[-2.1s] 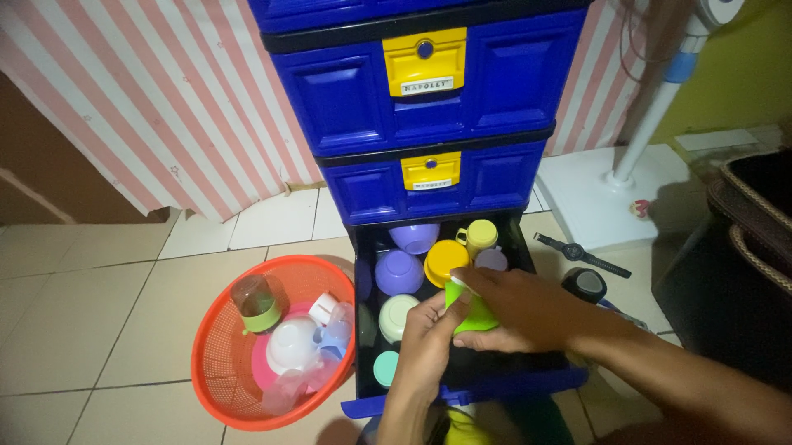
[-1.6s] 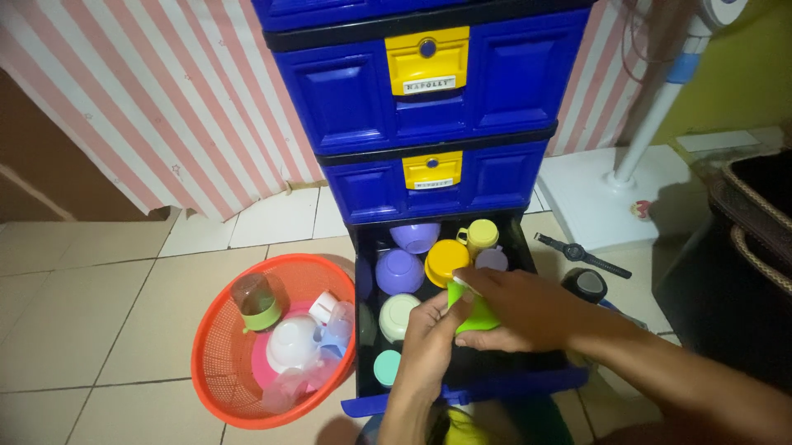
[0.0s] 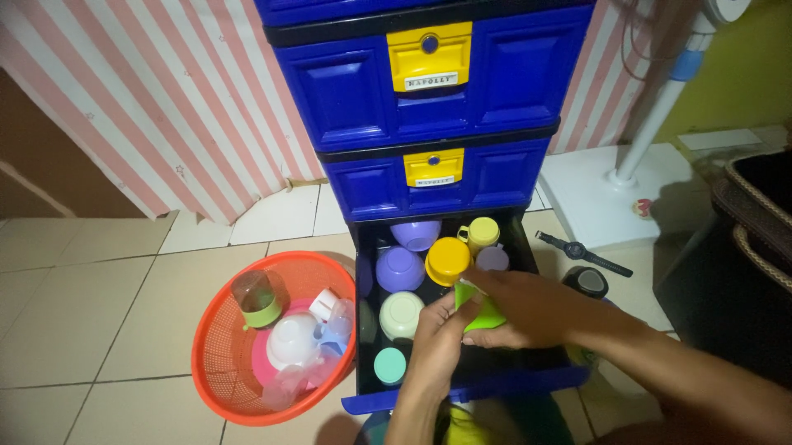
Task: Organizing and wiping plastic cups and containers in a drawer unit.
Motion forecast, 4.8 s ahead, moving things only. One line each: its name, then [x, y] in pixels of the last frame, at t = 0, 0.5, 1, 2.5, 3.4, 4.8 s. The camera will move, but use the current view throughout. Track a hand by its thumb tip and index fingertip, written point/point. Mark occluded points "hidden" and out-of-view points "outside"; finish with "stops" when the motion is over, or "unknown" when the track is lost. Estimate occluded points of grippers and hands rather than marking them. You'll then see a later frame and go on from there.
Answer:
left hand: [475, 297]/[493, 298] [476, 298]/[493, 300] [476, 297]/[494, 295] [459, 289]/[479, 293] [466, 293]/[481, 298] [456, 290]/[458, 276]

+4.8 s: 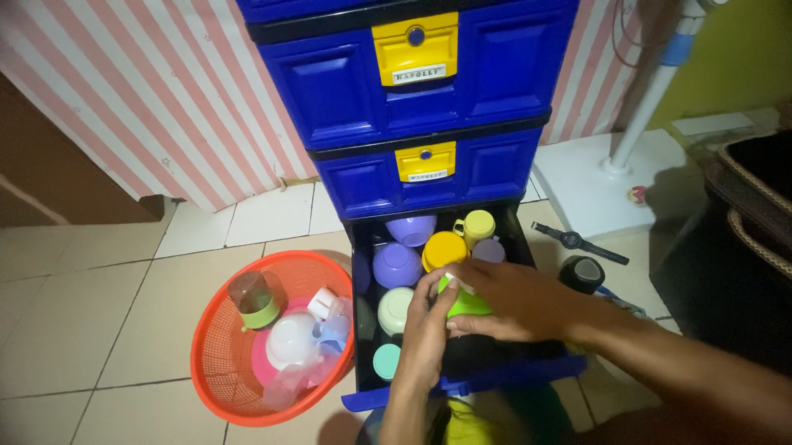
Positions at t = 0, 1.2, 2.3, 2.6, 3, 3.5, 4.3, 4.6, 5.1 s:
left hand: [449, 283]/[451, 269] [444, 278]/[431, 259] [445, 281]/[444, 266] [446, 283]/[447, 265] [448, 288]/[454, 276] stops
right hand: [455, 332]/[439, 270] [456, 313]/[450, 256] [455, 310]/[450, 259] [457, 312]/[450, 260] [455, 319]/[446, 264] [449, 325]/[443, 274] [453, 325]/[446, 271] stops

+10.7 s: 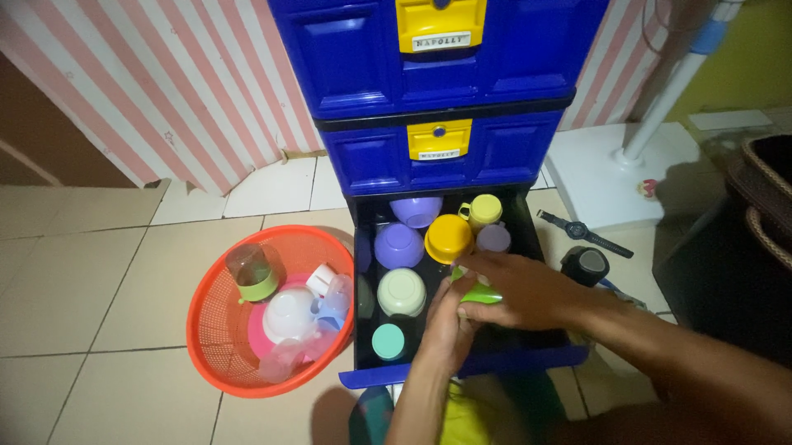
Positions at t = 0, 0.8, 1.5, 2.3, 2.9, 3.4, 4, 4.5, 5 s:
lime green plastic cup: [475, 289] [457, 285] [471, 293] [459, 286] [510, 296] [483, 273] [460, 273] [458, 302] [461, 309]
white wiping tissue: hidden [462, 279] [475, 269] [464, 276] [478, 263] [490, 252] [485, 257] [467, 294] [467, 319]
left hand: [465, 275]/[478, 274] [418, 257]/[458, 262] [469, 279]/[434, 262] [447, 270]/[468, 266] [482, 318]/[477, 325] [465, 279]/[470, 266] [431, 268]/[443, 260] [395, 253]/[396, 249] [419, 262]/[421, 260]
right hand: [465, 314]/[458, 259] [459, 309]/[450, 261] [479, 340]/[452, 273] [467, 316]/[458, 249] [535, 344]/[484, 317] [472, 314]/[465, 254] [462, 284]/[466, 259] [482, 310]/[447, 294] [474, 333]/[462, 322]

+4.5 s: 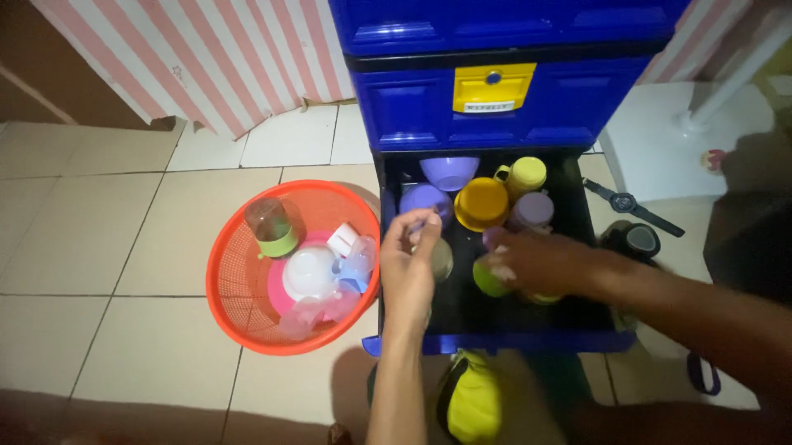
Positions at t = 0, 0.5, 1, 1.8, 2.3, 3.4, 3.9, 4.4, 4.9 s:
white wiping tissue: [501, 266] [494, 290] [488, 296] [479, 305] [465, 301] hidden hidden [468, 253] [536, 110]
clear bottle with green sleeve: [272, 229] [272, 229] [272, 229] [272, 229] [272, 229] [265, 225] [261, 241] [261, 216] [455, 161]
left hand: [432, 221]/[431, 216] [453, 230]/[455, 228] [461, 235]/[462, 234] [493, 180]/[485, 167] [306, 270]/[303, 265] [288, 241]/[254, 213] [273, 239]/[233, 238] [273, 211]/[231, 207] [460, 143]/[403, 119]
right hand: [517, 285]/[479, 265] [501, 305]/[488, 292] [487, 287]/[485, 280] [483, 307]/[464, 290] [478, 304]/[467, 293] [451, 300]/[454, 298] [461, 268]/[462, 269] [486, 253]/[469, 246] [531, 116]/[539, 97]

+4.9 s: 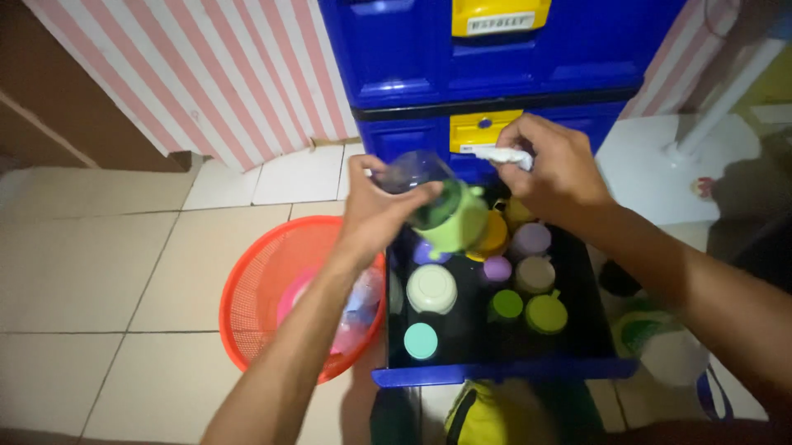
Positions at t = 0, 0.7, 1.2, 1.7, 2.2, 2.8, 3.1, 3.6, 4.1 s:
white wiping tissue: [502, 156] [489, 215] [505, 220] [567, 185] [550, 183] [541, 191] [541, 185] [525, 190] [537, 193]
clear bottle with green sleeve: [436, 201] [507, 274] [532, 283] [574, 229] [557, 230] [539, 241] [508, 228] [512, 233] [524, 244]
left hand: [437, 188]/[385, 167] [453, 228]/[448, 215] [463, 255]/[453, 233] [548, 273]/[476, 220] [472, 241]/[529, 237] [493, 256]/[521, 243] [499, 245]/[494, 224] [480, 247]/[509, 246] [527, 265]/[512, 248]
right hand: [499, 161]/[504, 145] [519, 240]/[490, 200] [481, 301]/[498, 216] [541, 207]/[519, 196] [571, 212]/[527, 196] [564, 215]/[514, 207] [539, 200]/[515, 197] [553, 210]/[526, 189] [576, 224]/[533, 187]

